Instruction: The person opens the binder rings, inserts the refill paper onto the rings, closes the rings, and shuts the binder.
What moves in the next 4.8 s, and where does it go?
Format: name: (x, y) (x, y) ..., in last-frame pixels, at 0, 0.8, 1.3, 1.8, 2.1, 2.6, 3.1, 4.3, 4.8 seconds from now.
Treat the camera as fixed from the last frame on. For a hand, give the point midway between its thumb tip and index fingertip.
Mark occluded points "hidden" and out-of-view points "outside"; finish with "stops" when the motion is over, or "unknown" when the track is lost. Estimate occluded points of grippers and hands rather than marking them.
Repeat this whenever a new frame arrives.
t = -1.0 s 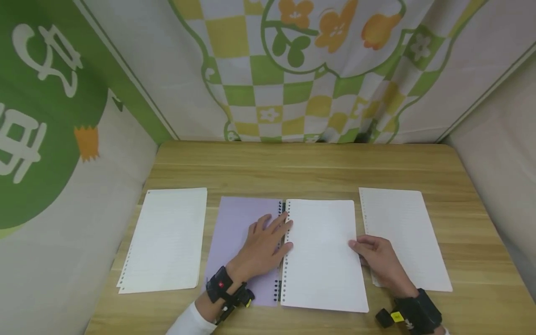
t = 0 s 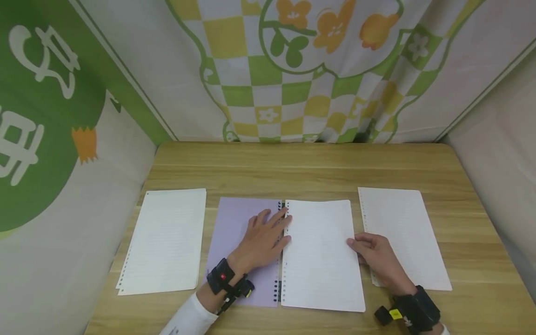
left hand: (283, 225) (278, 261) (274, 289) (275, 294) (274, 293) (283, 292) (286, 292) (363, 262) (361, 261)
right hand: (340, 238) (340, 244) (340, 243) (339, 243) (339, 245) (340, 244) (395, 230) (425, 237) (432, 238)

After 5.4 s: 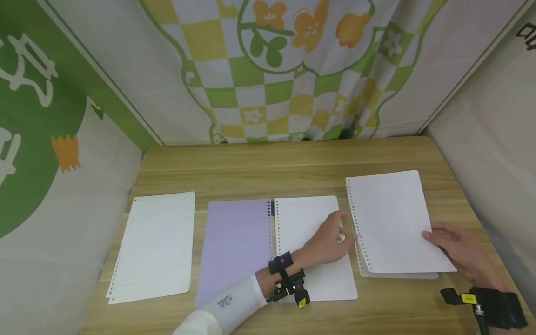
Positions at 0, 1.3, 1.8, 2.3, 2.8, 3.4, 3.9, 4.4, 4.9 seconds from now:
white punched refill sheet: (393, 222) (326, 239) (316, 243) (314, 245) stops
left hand: (342, 221) (282, 225) (268, 225) (273, 224) (274, 232) (279, 268) stops
right hand: (409, 229) (340, 231) (329, 235) (327, 235) (328, 234) (328, 235) (330, 237) stops

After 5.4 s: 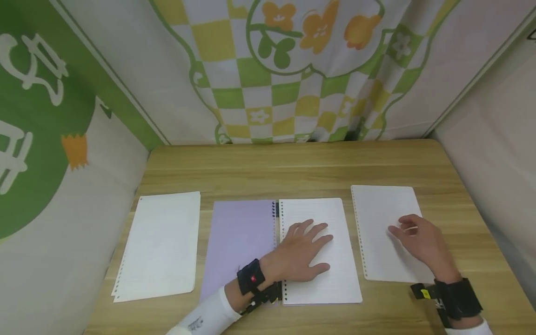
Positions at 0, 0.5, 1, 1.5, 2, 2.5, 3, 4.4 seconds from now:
white punched refill sheet: (391, 233) (391, 233) (391, 233) (396, 234) (399, 232) (391, 231) (365, 234) (323, 244)
left hand: (322, 248) (354, 253) (358, 256) (357, 254) (355, 245) (339, 222) (319, 216) (276, 220)
right hand: (383, 225) (408, 229) (415, 228) (419, 229) (421, 230) (404, 236) (382, 236) (338, 234)

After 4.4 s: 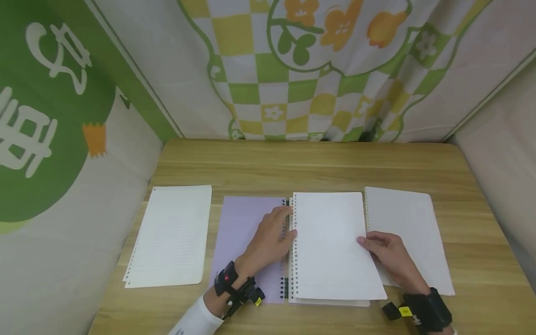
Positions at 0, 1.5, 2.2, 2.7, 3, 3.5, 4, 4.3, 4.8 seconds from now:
left hand: (286, 218) (287, 229) (290, 264) (289, 270) unknown
right hand: (348, 236) (344, 238) (344, 240) (348, 242) (349, 243) (366, 235) (413, 233) (419, 239) (426, 239)

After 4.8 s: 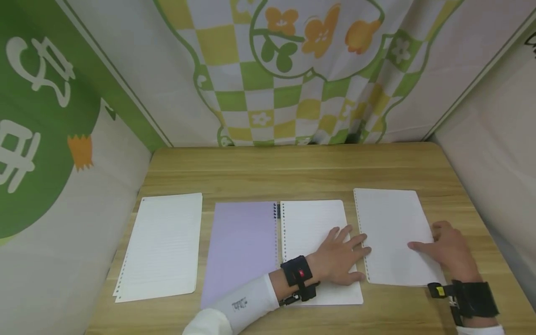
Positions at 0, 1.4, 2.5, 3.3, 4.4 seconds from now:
white punched refill sheet: (394, 236) (385, 233) (339, 246) (321, 249) (318, 250)
right hand: (413, 234) (399, 236) (355, 233) (335, 237) (334, 236)

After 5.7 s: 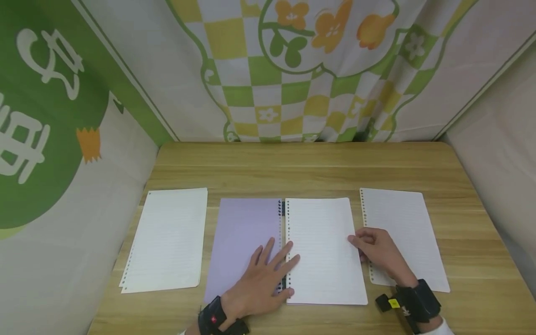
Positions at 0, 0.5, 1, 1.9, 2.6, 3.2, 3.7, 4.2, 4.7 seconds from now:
white punched refill sheet: (400, 238) (400, 238) (400, 238) (400, 238) (403, 240) (406, 239) (401, 235) (374, 245) (350, 244)
left hand: (289, 269) (286, 265) (286, 262) (358, 260) (364, 267) (365, 260) (351, 223) (332, 229) (305, 230)
right hand: (340, 237) (340, 239) (352, 234) (409, 234) (418, 234) (421, 231) (412, 231) (389, 233) (364, 232)

